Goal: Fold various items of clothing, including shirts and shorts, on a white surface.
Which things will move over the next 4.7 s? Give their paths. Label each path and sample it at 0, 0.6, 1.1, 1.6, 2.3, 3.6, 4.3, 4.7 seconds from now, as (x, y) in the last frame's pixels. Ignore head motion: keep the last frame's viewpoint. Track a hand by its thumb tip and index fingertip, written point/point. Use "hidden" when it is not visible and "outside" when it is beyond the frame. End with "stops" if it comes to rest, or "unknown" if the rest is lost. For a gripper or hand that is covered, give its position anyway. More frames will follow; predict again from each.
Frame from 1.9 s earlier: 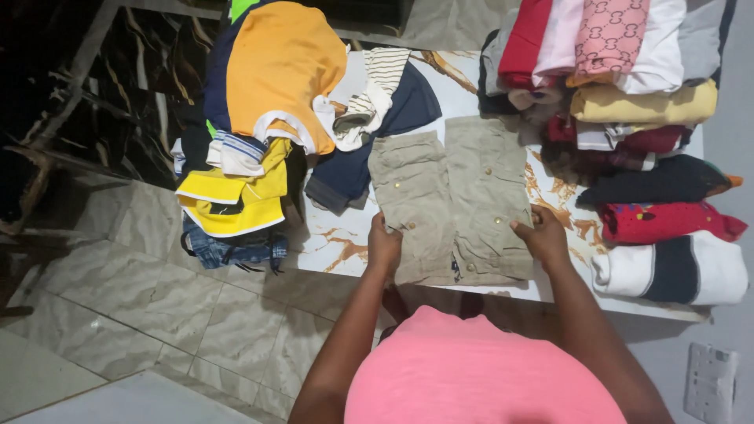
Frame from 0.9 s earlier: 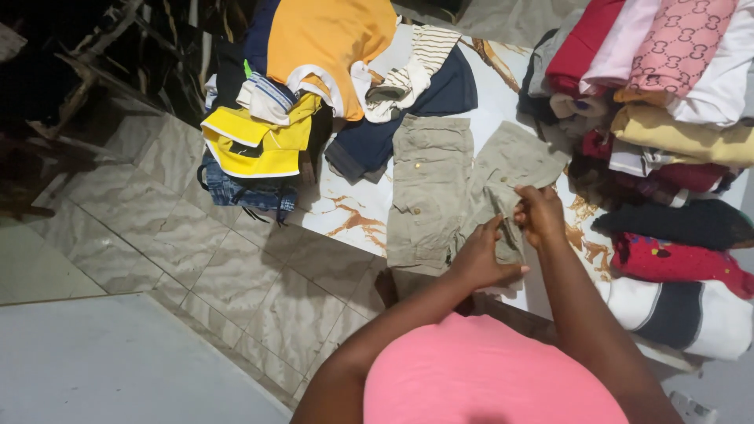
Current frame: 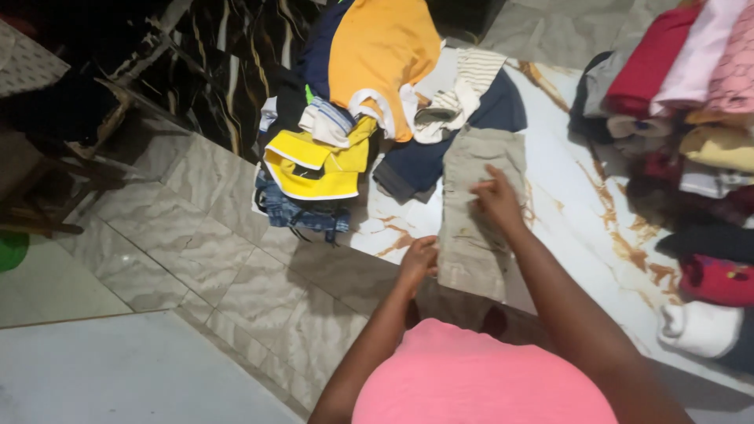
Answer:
khaki cargo shorts: (478, 212) (471, 204) (534, 200) (528, 193) (541, 195) (521, 194) (522, 198) (516, 204)
left hand: (436, 247)/(435, 237) (449, 249)/(433, 226) (499, 235)/(495, 207) (481, 237)/(466, 210) (496, 256)/(510, 234) (497, 224)/(479, 229) (501, 255)/(501, 221) (505, 237)/(496, 223)
right hand: (478, 187)/(488, 166) (489, 214)/(518, 200) (564, 211)/(600, 194) (518, 272)/(523, 245) (545, 269)/(536, 244) (531, 229)/(543, 220) (526, 264)/(525, 235) (529, 232)/(531, 229)

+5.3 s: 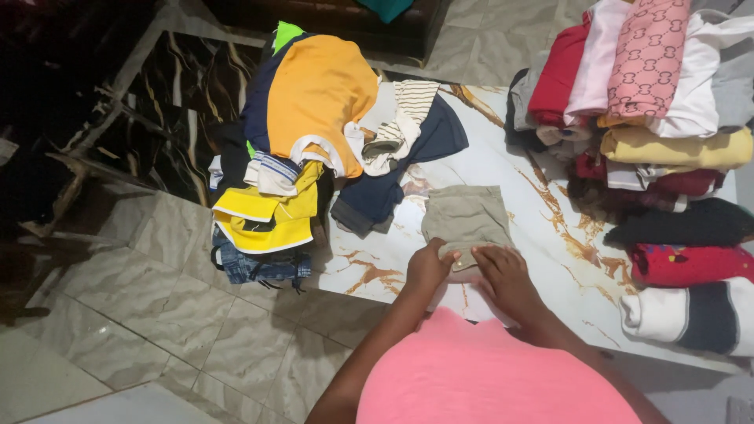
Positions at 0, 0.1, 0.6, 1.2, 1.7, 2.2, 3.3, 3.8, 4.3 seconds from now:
khaki cargo shorts: (465, 227) (465, 227) (463, 237) (459, 242) (460, 239) (441, 226) (550, 161) (555, 149) (519, 158)
left hand: (458, 253)/(444, 245) (459, 253)/(441, 244) (454, 265)/(447, 249) (447, 241)/(434, 234) (449, 231)/(431, 229) (421, 235)/(414, 228) (525, 181)/(532, 139) (529, 169)/(547, 131) (447, 169)/(438, 132)
right hand: (480, 276)/(474, 249) (473, 286)/(473, 250) (478, 276)/(467, 247) (463, 239)/(467, 243) (457, 282)/(452, 238) (439, 247)/(456, 219) (566, 202)/(564, 192) (555, 176)/(550, 159) (524, 180)/(528, 153)

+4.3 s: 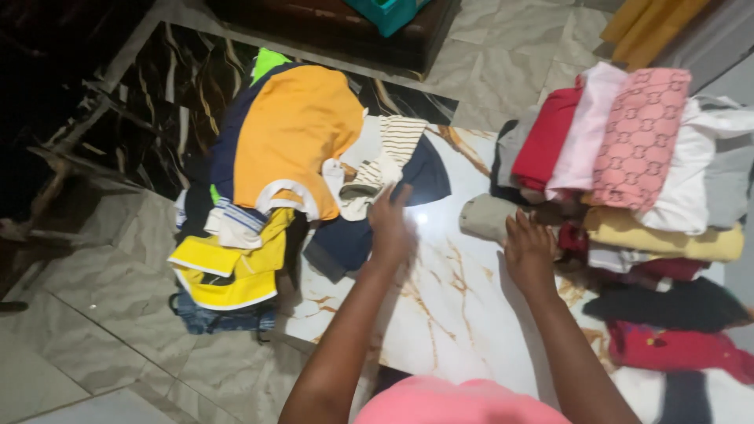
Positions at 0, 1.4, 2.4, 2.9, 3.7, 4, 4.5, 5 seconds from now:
khaki cargo shorts: (497, 220) (501, 236) stops
cream shirt with striped sleeves: (375, 165) (386, 254) (434, 286) (461, 277) (463, 282) (469, 268) (478, 284) (469, 303)
left hand: (421, 226)/(413, 189) (306, 263)/(315, 256) (391, 271)/(384, 264) (374, 269)/(375, 256) (376, 261)/(385, 258) (378, 273)/(384, 255) (338, 286)/(343, 260) (327, 280)/(344, 270)
right hand: (500, 244)/(505, 218) (425, 253)/(418, 247) (470, 293)/(479, 292) (554, 279)/(542, 275) (555, 284)/(549, 281) (557, 296)/(543, 287) (619, 336)/(633, 349) (598, 339)/(630, 312)

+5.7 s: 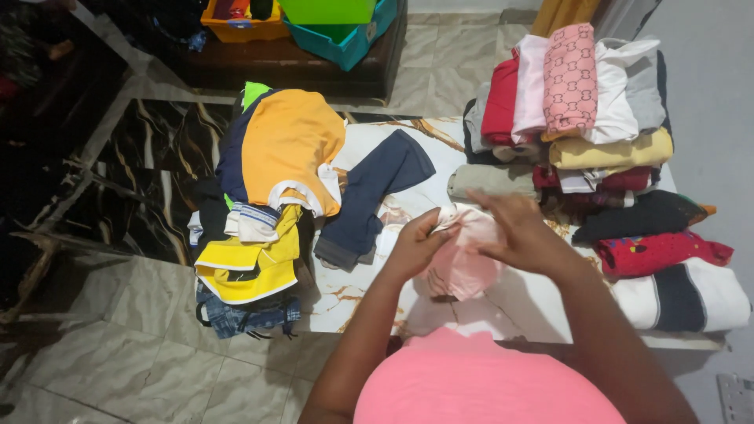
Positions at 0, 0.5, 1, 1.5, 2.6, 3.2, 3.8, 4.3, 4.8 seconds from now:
cream shirt with striped sleeves: (462, 251) (441, 217) (450, 258) (450, 263) (455, 257) (456, 262) (453, 266) (454, 258) (451, 270)
left hand: (451, 232)/(455, 221) (406, 205)/(391, 187) (410, 288)/(419, 274) (417, 253)/(401, 251) (420, 261)/(429, 250) (427, 308)/(438, 290) (424, 279)/(418, 273) (433, 285)/(435, 272) (433, 285)/(430, 269)
right hand: (478, 243)/(476, 205) (480, 206)/(476, 189) (507, 289)/(489, 288) (440, 275)/(432, 255) (500, 284)/(484, 270) (501, 301)/(488, 287) (486, 277)/(490, 267) (471, 288)/(466, 275) (470, 281)/(467, 272)

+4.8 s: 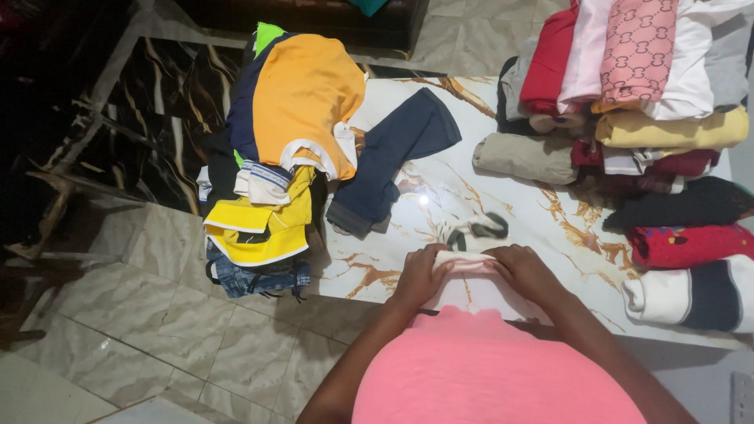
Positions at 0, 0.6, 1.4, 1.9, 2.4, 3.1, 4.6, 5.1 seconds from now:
cream shirt with striped sleeves: (469, 251) (463, 247) (480, 225) (564, 137) (551, 138) (531, 154) stops
navy shorts with gray waistband: (386, 155) (386, 155) (386, 155) (386, 155) (386, 155) (388, 162) (432, 212) (459, 238)
left hand: (450, 266)/(447, 249) (446, 249)/(437, 236) (482, 222)/(467, 206) (546, 147)/(557, 121) (531, 154)/(540, 127) (389, 207)/(358, 181) (370, 237)/(381, 230) (405, 256)/(410, 253)
right hand: (489, 264)/(486, 253) (461, 276)/(455, 251) (487, 227)/(487, 211) (560, 208)/(566, 186) (546, 178)/(545, 164) (419, 213)/(413, 205) (483, 223)/(491, 216) (523, 242)/(523, 239)

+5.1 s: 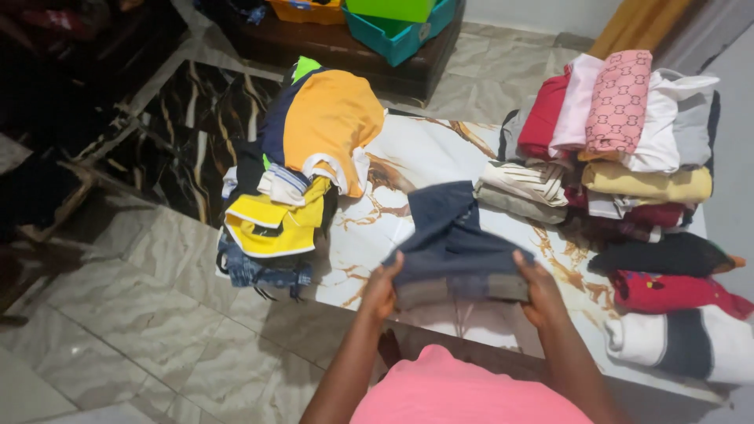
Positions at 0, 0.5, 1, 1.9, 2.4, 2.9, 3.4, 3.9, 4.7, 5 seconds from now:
navy shorts with gray waistband: (455, 247) (459, 250) (428, 186) (427, 237) (419, 224) (414, 229) (424, 231) (404, 235) stops
left hand: (403, 256)/(407, 257) (379, 245)/(383, 230) (356, 210)/(359, 208) (380, 288)/(366, 287) (459, 289)/(440, 242) (438, 275)/(428, 241) (441, 280)/(439, 255) (413, 299)/(409, 279) (406, 293)/(393, 294) (405, 292)/(396, 289)
right hand: (513, 256)/(513, 256) (545, 227)/(547, 233) (510, 185)/(511, 177) (488, 269)/(509, 261) (469, 244)/(483, 247) (459, 209)/(454, 214) (466, 172)/(472, 173) (370, 205)/(375, 181) (441, 273)/(453, 259) (432, 286)/(442, 259)

